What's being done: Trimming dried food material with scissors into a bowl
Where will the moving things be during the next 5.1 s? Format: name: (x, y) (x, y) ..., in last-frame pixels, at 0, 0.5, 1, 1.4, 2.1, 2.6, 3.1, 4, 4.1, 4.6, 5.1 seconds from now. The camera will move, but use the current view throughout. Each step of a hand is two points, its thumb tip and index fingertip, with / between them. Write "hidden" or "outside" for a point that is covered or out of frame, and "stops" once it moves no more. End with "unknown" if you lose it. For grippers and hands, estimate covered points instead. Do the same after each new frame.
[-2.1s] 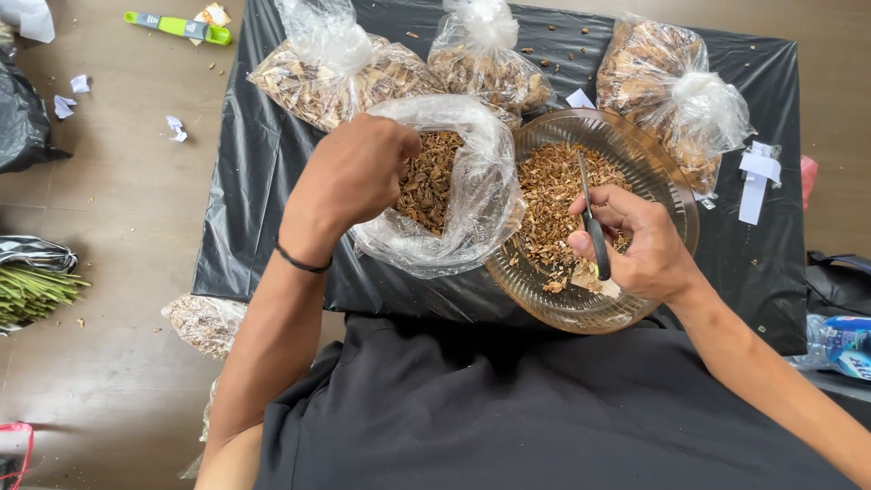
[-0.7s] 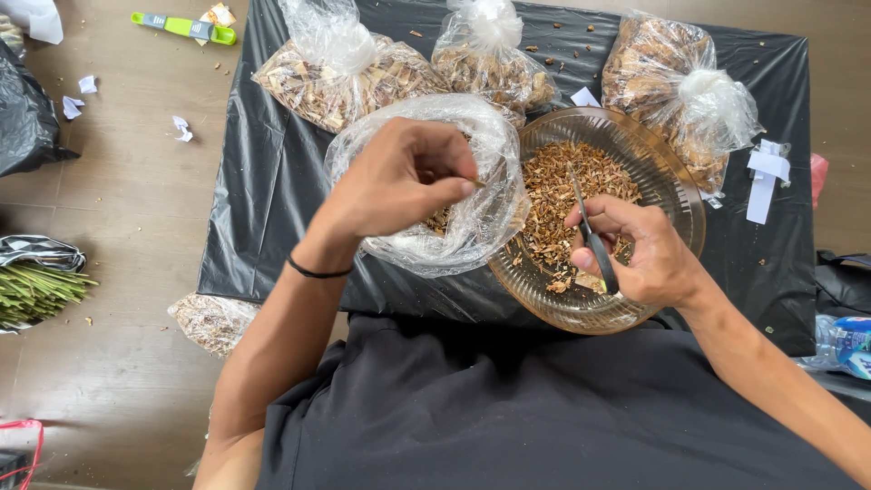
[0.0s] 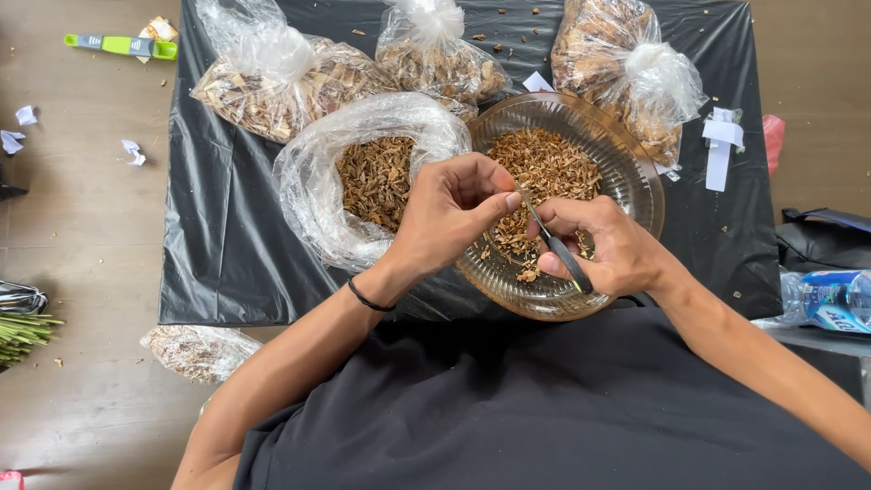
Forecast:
left hand: (515, 202)/(515, 186) (517, 200)/(517, 187) (517, 198)/(518, 187) (514, 198)/(524, 201) (511, 195)/(525, 198) (512, 198)/(522, 199) (511, 197)/(521, 198) (509, 204)/(520, 209) stops

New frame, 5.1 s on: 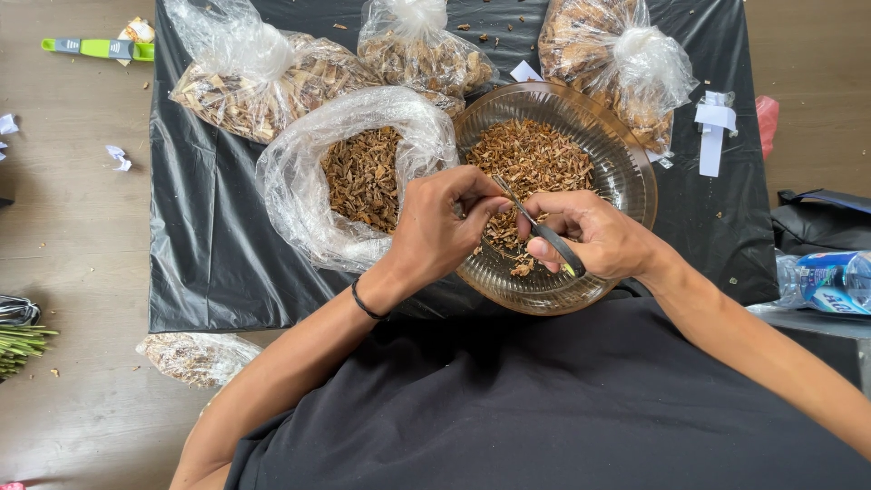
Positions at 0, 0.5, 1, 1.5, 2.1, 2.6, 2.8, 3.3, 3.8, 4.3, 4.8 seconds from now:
black and green scissors: (536, 226) (539, 229) (535, 227) (535, 229) (532, 230) (539, 222) (536, 226) (546, 206) (536, 219) (526, 224) (527, 221)
left hand: (495, 196)/(503, 200) (495, 198)/(507, 209) (493, 193)/(505, 207) (494, 196)/(507, 209) (493, 198)/(508, 210) (493, 194)/(504, 199) (496, 193)/(507, 196) (508, 211)/(523, 203) (321, 160)/(337, 161) (320, 161)/(330, 181) (314, 168)/(328, 191)
right hand: (527, 244)/(519, 242) (533, 249)/(523, 244) (525, 252)/(521, 243) (529, 249)/(518, 244) (522, 250)/(514, 242) (525, 240)/(517, 238) (525, 245)/(516, 245) (537, 219)/(522, 225) (520, 237)/(516, 237) (514, 250)/(510, 237) (516, 247)/(512, 234)

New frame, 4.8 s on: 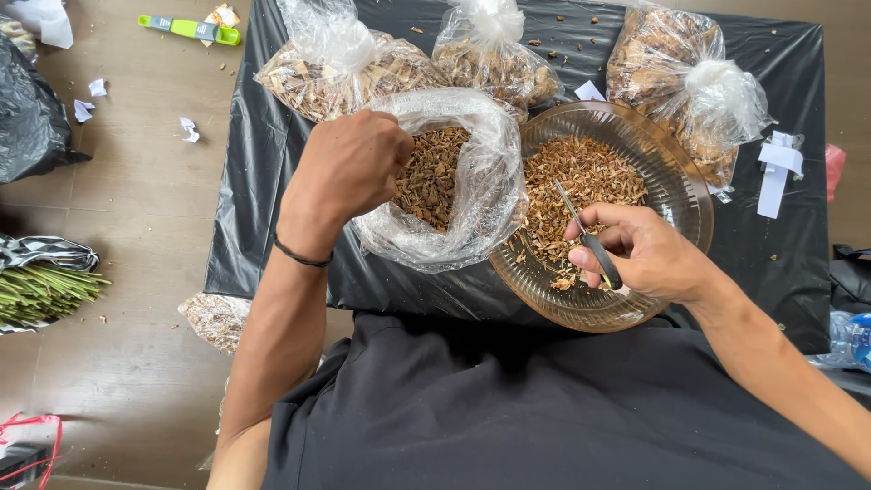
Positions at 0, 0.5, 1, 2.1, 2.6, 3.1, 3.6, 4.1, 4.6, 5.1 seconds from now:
black and green scissors: (584, 233) (589, 247) (601, 247) (594, 245) (585, 238) (584, 240) (590, 242) (589, 242) (592, 243) (597, 240)
left hand: (388, 156)/(396, 179) (467, 166)/(476, 170) (568, 220)/(558, 214) (562, 207)/(580, 208) (562, 211)/(580, 213) (557, 212)/(577, 221) (552, 203)/(570, 209) (558, 203)/(577, 214) stops
right hand: (570, 256)/(566, 244) (583, 275)/(571, 260) (595, 271)/(581, 262) (578, 267)/(580, 253) (571, 260)/(578, 244) (568, 258)/(574, 245) (575, 257)/(577, 259) stops

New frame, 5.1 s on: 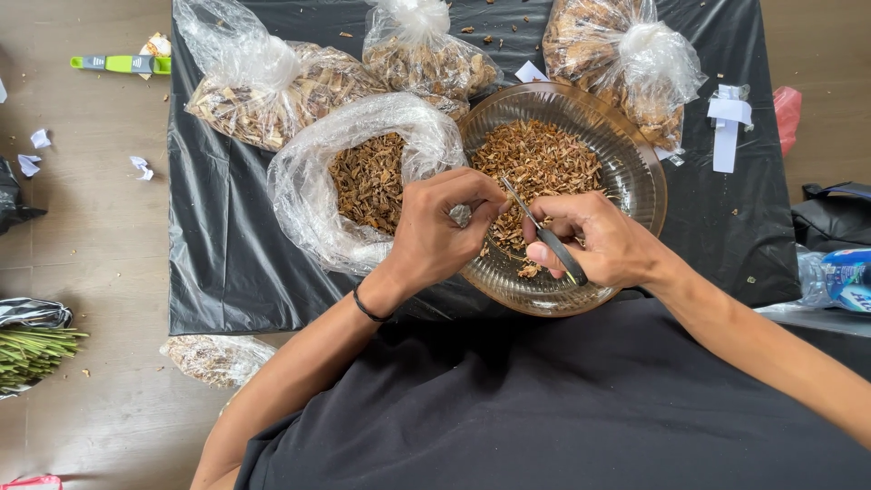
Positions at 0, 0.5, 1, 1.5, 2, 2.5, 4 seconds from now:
black and green scissors: (540, 229) (539, 231) (538, 233) (541, 231) (537, 233) (538, 235) (578, 172)
left hand: (496, 198)/(509, 208) (499, 200)/(512, 210) (498, 202)/(511, 213) (501, 195)/(510, 203) (497, 195)/(510, 204) (496, 196)/(510, 208) (404, 154)/(405, 168)
right hand: (525, 250)/(526, 251) (526, 255)/(529, 253) (527, 257)/(526, 250) (527, 252)/(523, 251) (524, 257)/(524, 255) (529, 261)/(531, 258) (555, 200)/(573, 158)

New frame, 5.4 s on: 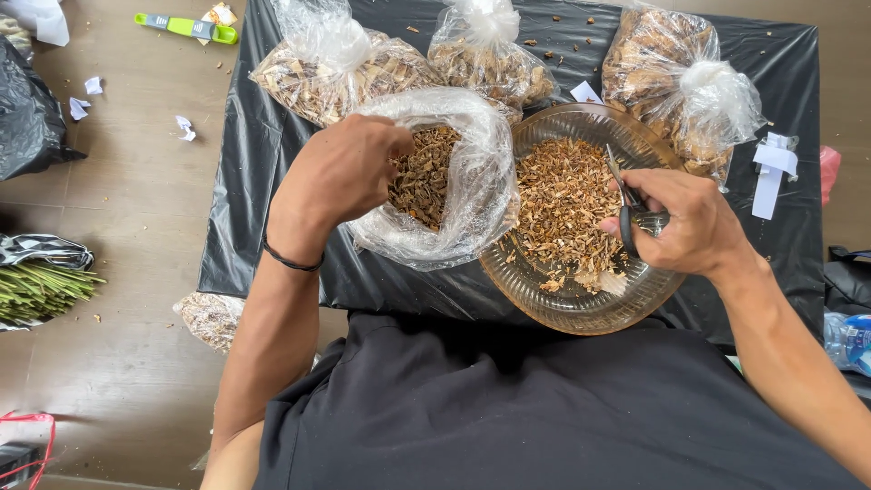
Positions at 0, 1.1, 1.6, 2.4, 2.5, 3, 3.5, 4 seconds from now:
black and green scissors: (626, 199) (623, 201) (624, 201) (623, 201) (623, 202) (623, 200) (626, 229) (607, 220)
pinch of dried brown pieces: hidden hidden hidden hidden hidden (418, 142) (571, 188) (585, 187)
left hand: (387, 154)/(406, 160) (364, 151)/(389, 173) (366, 149)/(382, 171) (393, 151)/(401, 157) (379, 145)/(389, 164) (404, 137)/(415, 142) (562, 189)/(569, 186) (571, 187)/(588, 185)
right hand: (604, 224)/(617, 184) (602, 229)/(613, 184) (601, 229)/(613, 186) (600, 228)/(611, 186) (600, 228)/(611, 186) (601, 228)/(611, 181) (610, 248)/(605, 233) (595, 239)/(584, 228)

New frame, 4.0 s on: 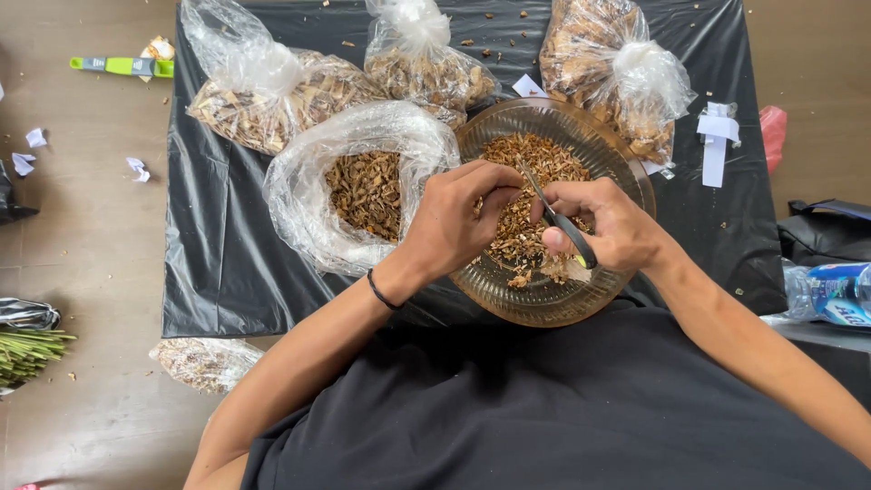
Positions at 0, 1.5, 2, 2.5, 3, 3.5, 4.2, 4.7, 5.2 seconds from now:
left hand: (511, 188)/(526, 184) (507, 183)/(525, 185) (508, 191)/(525, 194) (506, 188)/(520, 190) (508, 193)/(522, 198) (510, 194)/(522, 199) (508, 189)/(523, 193) (511, 196)/(523, 199) (511, 198)/(522, 201)
right hand: (543, 235)/(533, 225) (543, 242)/(543, 235) (544, 245)/(546, 235) (548, 239)/(549, 234) (547, 246)/(551, 242) (545, 246)/(546, 241) (547, 248)/(544, 240) (547, 251)/(547, 243) (547, 250)/(553, 246)

